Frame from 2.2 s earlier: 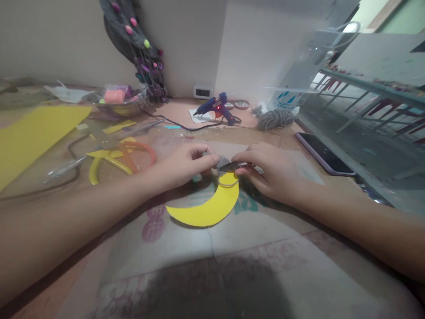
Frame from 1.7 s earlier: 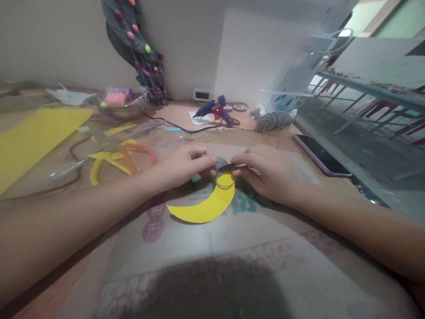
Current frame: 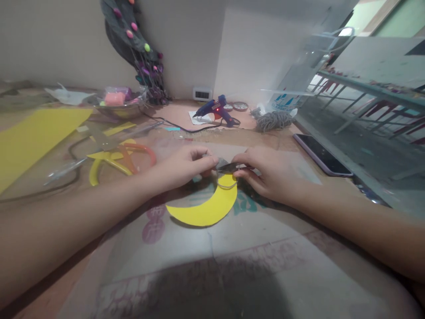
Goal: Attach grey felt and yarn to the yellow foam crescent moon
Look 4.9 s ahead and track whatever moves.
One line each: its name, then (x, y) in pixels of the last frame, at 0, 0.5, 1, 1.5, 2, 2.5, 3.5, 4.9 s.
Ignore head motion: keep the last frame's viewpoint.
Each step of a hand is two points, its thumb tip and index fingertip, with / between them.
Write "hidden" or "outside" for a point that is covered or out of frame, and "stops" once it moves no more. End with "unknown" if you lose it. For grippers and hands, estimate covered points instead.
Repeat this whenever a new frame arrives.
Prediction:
small thread snips: (234, 167) (234, 169) (234, 169) (234, 168) (233, 169) (235, 168) (234, 169) (198, 125)
right hand: (235, 172)/(233, 166) (235, 171)/(232, 167) (236, 171)/(233, 167) (235, 172)/(233, 166) (234, 171)/(233, 167) (237, 172)/(235, 167) (235, 171)/(233, 168) (205, 129)/(193, 116)

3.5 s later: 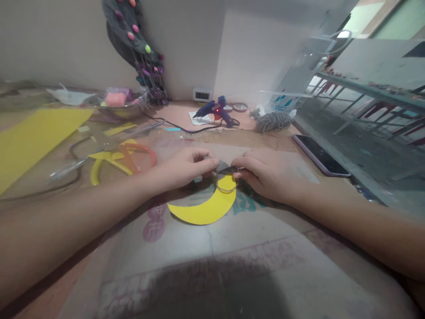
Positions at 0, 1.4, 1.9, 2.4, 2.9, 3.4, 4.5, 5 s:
yellow foam crescent moon with grey tip: (219, 205) (223, 204) (225, 193) (225, 195) (226, 193) (225, 194) (223, 188) (220, 178)
small thread snips: (233, 169) (198, 126) (151, 145) stops
blue hot glue gun: (214, 107) (214, 107) (214, 107) (216, 106) (231, 93) (266, 97) (264, 126) (266, 146)
grey yarn strand: (227, 191) (231, 192) (233, 177) (232, 179) (234, 177) (233, 178) (231, 172) (225, 161)
left hand: (220, 162)/(213, 173) (222, 162)/(213, 173) (218, 151)/(212, 164) (218, 152)/(213, 164) (219, 149)/(213, 163) (218, 151)/(210, 164) (215, 146)/(209, 160) (207, 139)/(201, 156)
right hand: (235, 171)/(232, 168) (205, 130)/(193, 117) (232, 116)/(233, 120) (216, 120)/(221, 115) (221, 103)/(225, 103) (246, 115)/(243, 118) (250, 136)/(248, 146) (251, 158)/(248, 164)

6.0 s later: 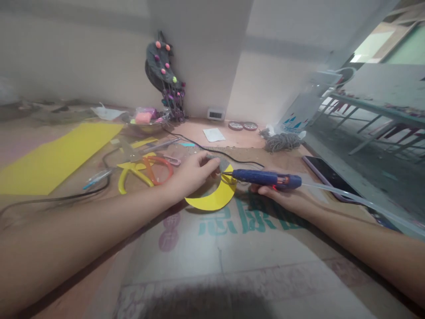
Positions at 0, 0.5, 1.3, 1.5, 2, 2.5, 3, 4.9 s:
right hand: (254, 187)/(255, 187) (253, 185)/(256, 186) (252, 185)/(255, 184) (252, 184)/(255, 184) (252, 184)/(256, 184) (252, 184)/(256, 184) (252, 182)/(255, 181) (254, 178)/(248, 172)

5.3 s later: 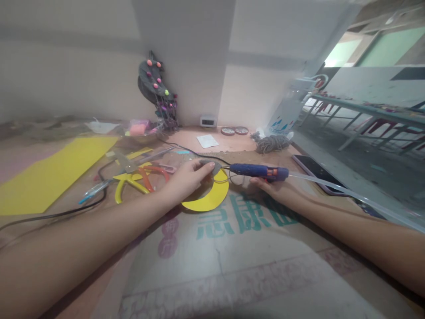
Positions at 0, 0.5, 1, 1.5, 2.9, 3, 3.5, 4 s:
yellow foam crescent moon with grey tip: (218, 194) (219, 195) (220, 196) (219, 199) (219, 197) (219, 197) (221, 202) (223, 205)
blue hot glue gun: (259, 172) (259, 170) (260, 134) (221, 132) stops
grey yarn strand: (224, 181) (224, 184) (224, 188) (225, 189) (225, 176) (225, 176) (228, 172) (230, 173)
left hand: (215, 164)/(211, 175) (217, 164)/(213, 174) (217, 165)/(211, 177) (219, 166)/(216, 174) (217, 166)/(212, 174) (217, 167)/(212, 175) (221, 171)/(216, 181) (222, 174)/(216, 186)
right hand: (247, 178)/(248, 181) (246, 176)/(248, 177) (251, 140)/(248, 153) (217, 140)/(224, 143) (229, 172)/(232, 175) (229, 172)/(232, 175) (231, 169)/(231, 172) (231, 169)/(232, 173)

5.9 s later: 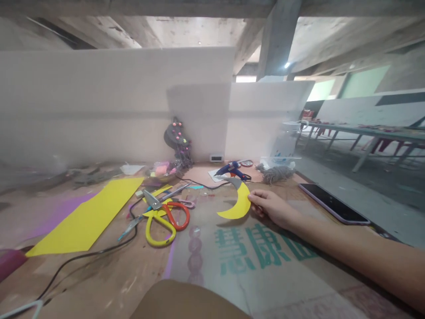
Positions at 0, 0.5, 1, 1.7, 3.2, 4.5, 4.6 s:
yellow foam crescent moon with grey tip: (242, 205) (242, 205) (239, 202) (240, 227) (244, 239) (244, 229) (245, 231)
right hand: (247, 195)/(253, 203) (247, 196)/(254, 203) (248, 193)/(252, 202) (248, 197)/(249, 198) (245, 203)/(246, 207) stops

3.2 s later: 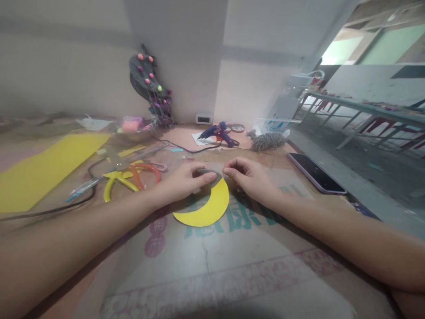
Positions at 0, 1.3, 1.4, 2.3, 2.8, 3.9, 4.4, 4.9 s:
yellow foam crescent moon with grey tip: (217, 205) (219, 195) (220, 198) (221, 198) (225, 199) (225, 198) (223, 187) (224, 188)
grey yarn strand: (223, 175) (223, 168) (222, 168) (222, 168) (224, 166) (224, 166) (238, 169) (252, 173)
left hand: (218, 175)/(210, 184) (210, 168)/(206, 174) (210, 170)/(206, 176) (210, 171)/(205, 177) (214, 172)/(216, 165) (212, 170)/(217, 163) (208, 163)/(209, 164) (209, 164)/(207, 166)
right hand: (224, 169)/(225, 173) (223, 168)/(222, 174) (222, 169)/(222, 175) (222, 168)/(226, 176) (224, 165)/(226, 174) (225, 164)/(225, 171) (242, 177)/(228, 176) unknown

